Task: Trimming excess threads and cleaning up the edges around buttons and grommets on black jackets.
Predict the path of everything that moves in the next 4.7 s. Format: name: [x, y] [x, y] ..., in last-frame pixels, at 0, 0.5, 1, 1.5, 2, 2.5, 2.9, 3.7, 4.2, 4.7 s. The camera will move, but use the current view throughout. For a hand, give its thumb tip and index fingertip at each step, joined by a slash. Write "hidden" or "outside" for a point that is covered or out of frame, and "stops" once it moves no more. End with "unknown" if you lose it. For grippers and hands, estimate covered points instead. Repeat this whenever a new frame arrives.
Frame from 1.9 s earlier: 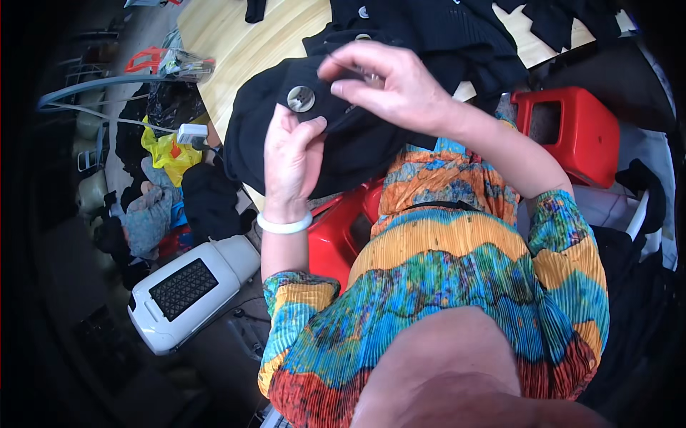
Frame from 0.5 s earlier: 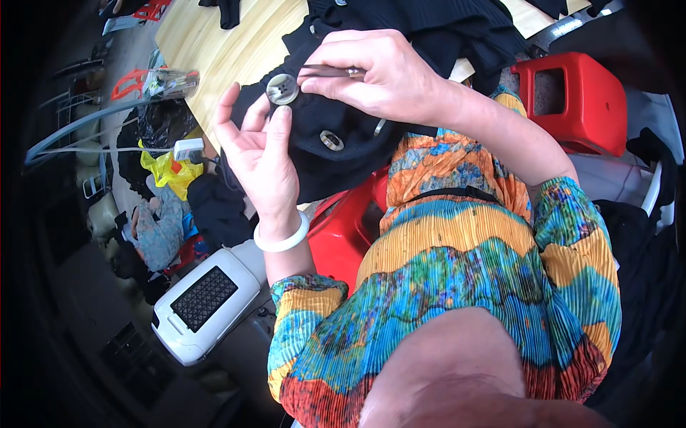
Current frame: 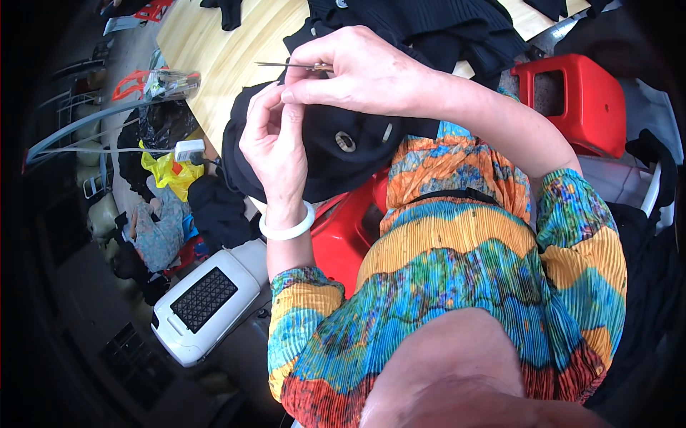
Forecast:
black knit jacket with buttons: [343, 139] [335, 141] [334, 141] [338, 129] [324, 98] [332, 116] [343, 114] [336, 107] [342, 111] [344, 109]
metal thread snips: [300, 66] [307, 93] [309, 86] [326, 59] [287, 24] [329, 27] [337, 22] [314, 14] [305, 23] [316, 30]
left hand: [297, 97]/[288, 81] [259, 94]/[266, 86] [261, 92]/[267, 84] [262, 93]/[273, 83] [349, 115]/[323, 110] [244, 165]/[242, 123] [286, 126]/[274, 105] [255, 126]/[258, 120] [295, 94]/[277, 83] [276, 89]/[282, 92]
right hand: [293, 93]/[301, 82] [319, 102]/[320, 75] [321, 95]/[326, 74] [320, 75]/[301, 36] [268, 58]/[254, 30] [333, 60]/[321, 58] [341, 44]/[350, 49] [319, 37]/[312, 44] [312, 41]/[318, 53] [317, 45]/[324, 57]

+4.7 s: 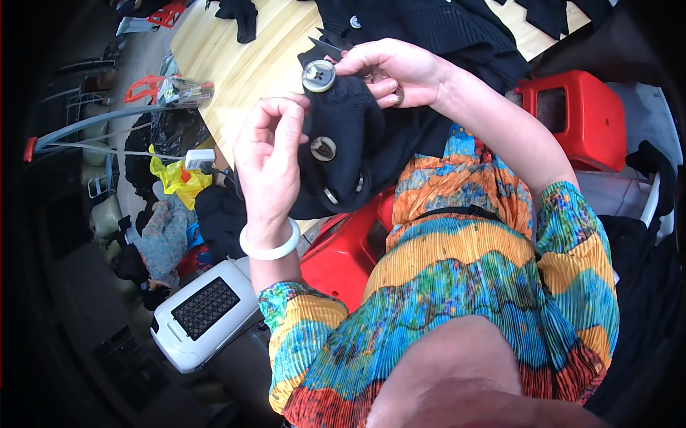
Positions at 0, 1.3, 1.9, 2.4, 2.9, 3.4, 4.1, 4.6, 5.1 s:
black knit jacket with buttons: [359, 128] [369, 146] [365, 129] [352, 123] [354, 130] [353, 142] [352, 141] [339, 160] [340, 159]
metal thread snips: [334, 51] [384, 105] [357, 47] [359, 28] [361, 35] [324, 89] [326, 85] [332, 120] [333, 119]
left hand: [296, 106]/[301, 109] [317, 89]/[329, 88] [256, 87]/[273, 81] [328, 166]/[309, 138] [297, 159]/[296, 123] [287, 152]/[275, 132] [308, 133]/[302, 133] [293, 124]/[295, 122] [308, 126]/[308, 119]
right hand: [335, 66]/[342, 78] [365, 81]/[358, 116] [346, 78]/[332, 49] [342, 41]/[332, 23] [343, 51]/[320, 14] [321, 118]/[295, 94] [328, 117]/[298, 91] [344, 122]/[334, 129] [348, 121]/[341, 139]

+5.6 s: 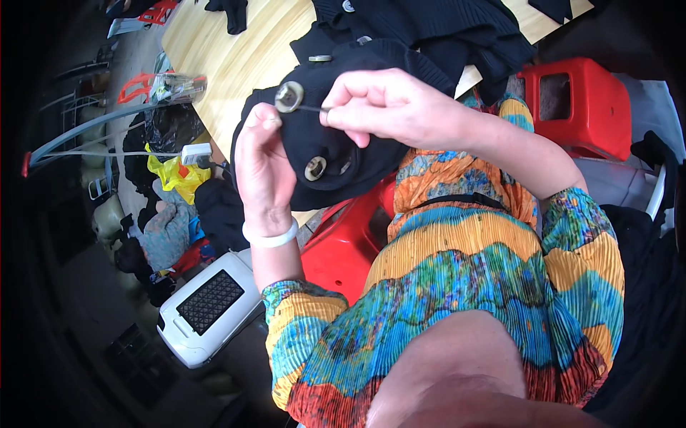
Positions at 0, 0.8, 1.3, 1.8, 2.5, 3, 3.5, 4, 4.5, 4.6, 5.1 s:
black knit jacket with buttons: [338, 150] [328, 126] [397, 88] [230, 94] [349, 83] [358, 88] [365, 112] [367, 117] [357, 118] [359, 129] [362, 145]
metal thread snips: [319, 109] [290, 42] hidden hidden outside outside [318, 65] [313, 63] [341, 53] [346, 84] [342, 106]
left hand: [265, 118]/[269, 119] [316, 169]/[307, 166] [308, 35]/[270, 36] [111, 97]/[120, 94] [344, 167]/[352, 139] [317, 105]/[322, 82] [318, 116]/[306, 98] [338, 109]/[325, 109] [301, 113]/[305, 108] [302, 111]/[306, 106] [320, 113]/[322, 109]
right hand: [333, 119]/[326, 123] [289, 65]/[274, 41] unknown

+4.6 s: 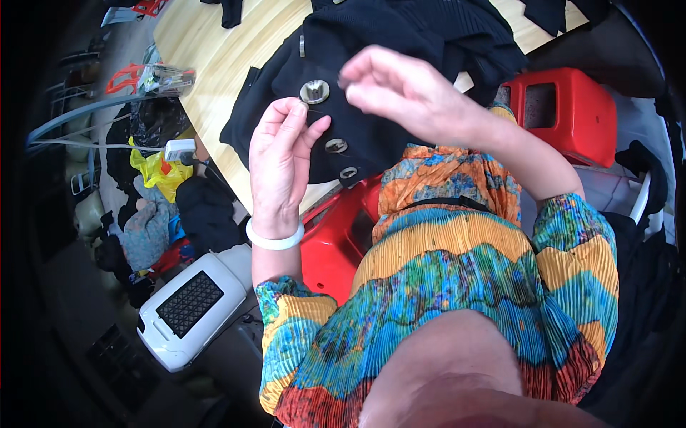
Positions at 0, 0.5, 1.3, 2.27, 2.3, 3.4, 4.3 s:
black knit jacket with buttons: [354, 128] [357, 144] [347, 118] [358, 116] [358, 117] [360, 120] [343, 104]
metal thread snips: [345, 81] [338, 103] [339, 33] [356, 40] [360, 42] [331, 38] [317, 31]
left hand: [297, 107]/[301, 102] [317, 109]/[319, 105] [236, 64]/[243, 59] [314, 115]/[322, 119] [308, 115]/[318, 118] [260, 91]/[280, 95] [264, 89]/[284, 67]
right hand: [352, 96]/[345, 84] [351, 110]/[347, 116] [317, 59]/[318, 35] [340, 66]/[349, 30] [347, 67]/[358, 32] [319, 69]/[316, 38] [314, 60]/[293, 35]

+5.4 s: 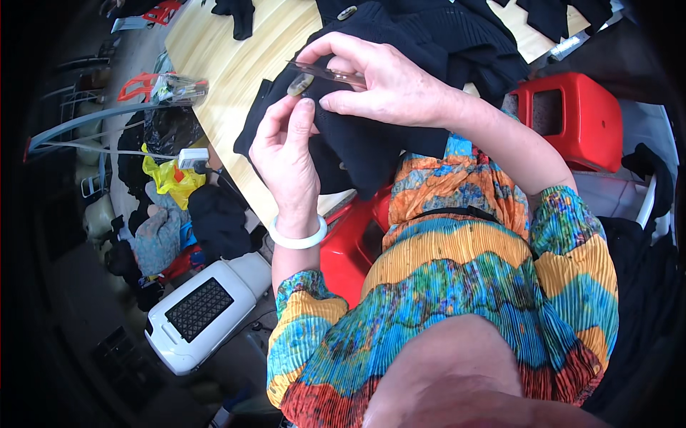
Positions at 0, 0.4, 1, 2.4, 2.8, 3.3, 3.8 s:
black knit jacket with buttons: [359, 139] [359, 136] [357, 133] [364, 151] [353, 152] [364, 119] [360, 113]
metal thread snips: [332, 75] [340, 69] [346, 73] hidden [313, 80] [340, 25] [352, 16]
left hand: [303, 103]/[298, 92] [287, 109]/[298, 103] [316, 110]/[314, 101] [309, 119]/[308, 118] [253, 117]/[259, 117] [232, 90]/[244, 82] [324, 115]/[311, 83]
right hand: [330, 100]/[308, 60] [335, 102]/[311, 64] [339, 102]/[312, 68] [334, 118]/[349, 116] [327, 101]/[340, 80] [312, 56]/[308, 4] [315, 40]/outside

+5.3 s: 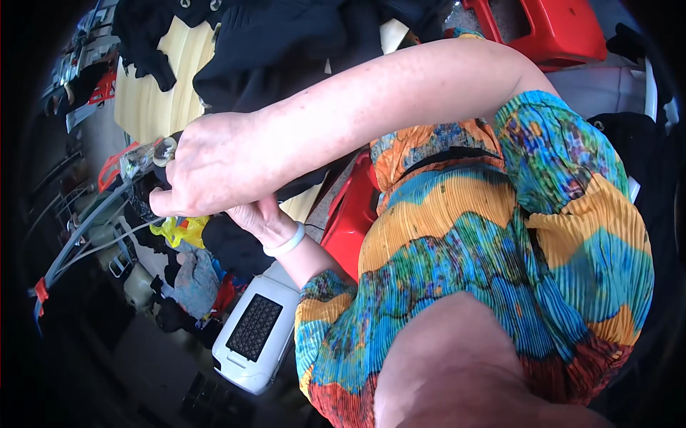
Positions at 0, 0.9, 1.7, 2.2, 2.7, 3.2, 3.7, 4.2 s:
black knit jacket with buttons: [289, 91] [274, 135] [262, 140] [269, 141] [252, 164] [256, 163] [262, 133] [268, 128]
metal thread snips: hidden [203, 82] [203, 85] [208, 86] [224, 143] [216, 130] [228, 42] [225, 48]
left hand: [213, 180]/[211, 158] [204, 175]/[196, 170] [225, 153]/[198, 151] [209, 149]/[206, 153] [189, 148]/[200, 140] [191, 148]/[200, 135] [167, 165]/[176, 145] [195, 151]/[192, 127]
right hand: [194, 194]/[177, 187] [198, 109]/[184, 79] [195, 127]/[194, 100] [202, 128]/[201, 103] [229, 147]/[239, 132] [227, 129]/[244, 132] [215, 90]/[193, 58] [216, 86]/[198, 64]

